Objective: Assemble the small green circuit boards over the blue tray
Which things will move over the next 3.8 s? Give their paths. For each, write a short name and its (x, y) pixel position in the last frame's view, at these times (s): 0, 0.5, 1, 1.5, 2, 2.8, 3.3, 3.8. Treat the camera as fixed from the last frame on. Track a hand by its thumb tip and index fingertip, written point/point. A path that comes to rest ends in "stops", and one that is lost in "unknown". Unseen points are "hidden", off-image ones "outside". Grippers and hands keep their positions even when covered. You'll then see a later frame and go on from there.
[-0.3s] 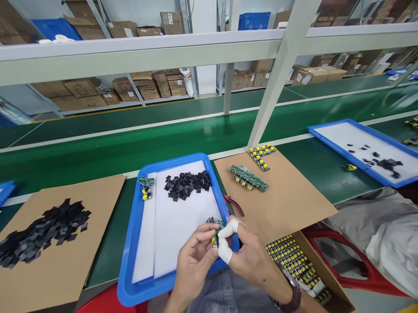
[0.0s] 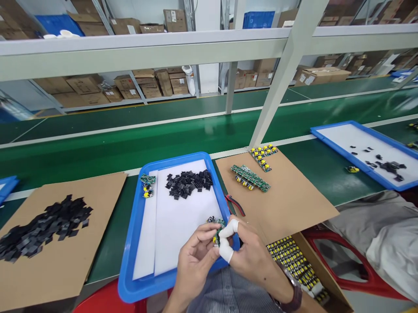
right hand: (226, 243)/(225, 244) (228, 241)/(226, 241) (231, 241)/(230, 244) (225, 245)/(221, 238) (223, 239)/(221, 242) (225, 236)/(226, 243) (225, 238)/(224, 243) (219, 242)/(216, 233)

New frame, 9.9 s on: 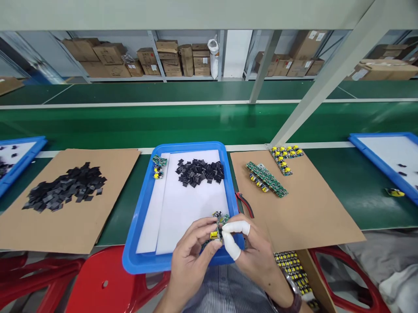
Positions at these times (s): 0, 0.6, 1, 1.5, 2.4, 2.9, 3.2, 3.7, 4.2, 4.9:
small green circuit board with yellow transformer: (217, 232) (218, 232) (218, 232) (218, 238) (216, 241) (213, 243) (217, 249) (214, 243) (212, 242) (214, 246)
left hand: (218, 242)/(218, 229) (217, 240)/(219, 228) (219, 240)/(222, 228) (224, 244)/(222, 228) (221, 247)/(220, 233) (220, 249)/(218, 233) (232, 262)/(222, 236) (223, 248)/(221, 230) (219, 246)/(218, 233) (220, 249)/(219, 234)
right hand: (228, 235)/(224, 236) (228, 232)/(225, 235) (228, 233)/(223, 236) (225, 232)/(222, 231) (224, 234)/(220, 228) (220, 233)/(216, 230) (225, 245)/(222, 233) (222, 237)/(220, 222) (220, 235)/(219, 226) (218, 237)/(216, 232)

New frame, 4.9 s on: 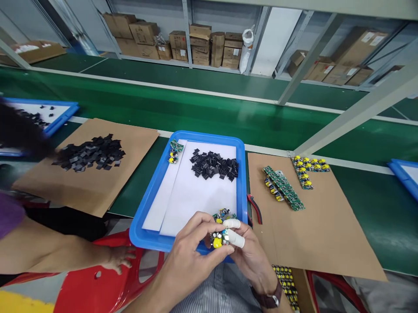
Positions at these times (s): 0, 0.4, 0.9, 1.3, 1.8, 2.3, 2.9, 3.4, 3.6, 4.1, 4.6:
small green circuit board with yellow transformer: (219, 240) (219, 242) (221, 239) (219, 230) (221, 230) (221, 231) (224, 233) (221, 234) (222, 231) (222, 227) (220, 226)
left hand: (225, 244)/(228, 229) (225, 248)/(228, 234) (222, 246)/(229, 228) (217, 238)/(220, 223) (221, 238)/(223, 225) (222, 238)/(224, 231) (221, 240)/(230, 232) (225, 242)/(225, 227) (222, 239)/(223, 224) (221, 234)/(223, 221) (220, 233)/(222, 222)
right hand: (226, 232)/(223, 227) (226, 236)/(225, 230) (227, 233)/(228, 223) (229, 238)/(232, 226) (227, 233)/(227, 224) (229, 233)/(227, 229) (233, 236)/(228, 230) (232, 249)/(224, 230) (232, 239)/(225, 222) (232, 238)/(224, 218) (230, 228)/(226, 228)

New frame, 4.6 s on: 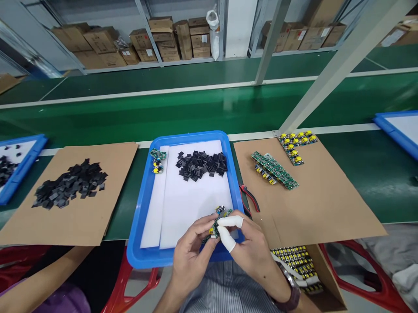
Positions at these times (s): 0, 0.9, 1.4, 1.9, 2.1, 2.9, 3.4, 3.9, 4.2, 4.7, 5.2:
small green circuit board with yellow transformer: (215, 230) (215, 235) (217, 232) (223, 242) (225, 247) (226, 248) (223, 248) (226, 246) stops
left hand: (216, 237)/(216, 225) (217, 240)/(219, 225) (218, 239)/(219, 225) (224, 246)/(226, 230) (226, 250)/(230, 234) (227, 253)/(231, 235) (224, 253)/(227, 235) (226, 250)/(230, 234) (228, 250)/(230, 234) (229, 251)/(229, 234) (229, 252)/(230, 238)
right hand: (225, 229)/(220, 231) (228, 240)/(220, 233) (225, 235)/(221, 228) (229, 242)/(227, 230) (229, 244)/(227, 233) (231, 242)/(229, 236) (230, 243)/(228, 235) (232, 240)/(231, 233) (230, 244)/(232, 236) (236, 245)/(234, 228) (236, 240)/(235, 235)

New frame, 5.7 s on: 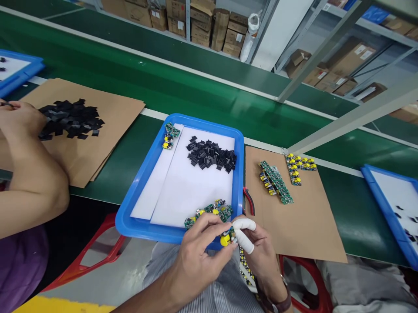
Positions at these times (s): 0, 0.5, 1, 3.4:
small green circuit board with yellow transformer: (228, 237) (226, 234) (222, 229) (169, 127)
left hand: (230, 242)/(236, 227) (226, 238)/(232, 223) (224, 235)/(229, 218) (180, 123)/(181, 119)
right hand: (234, 233)/(232, 227) (236, 233)/(235, 220) (233, 233)/(237, 216) (228, 220)/(223, 211)

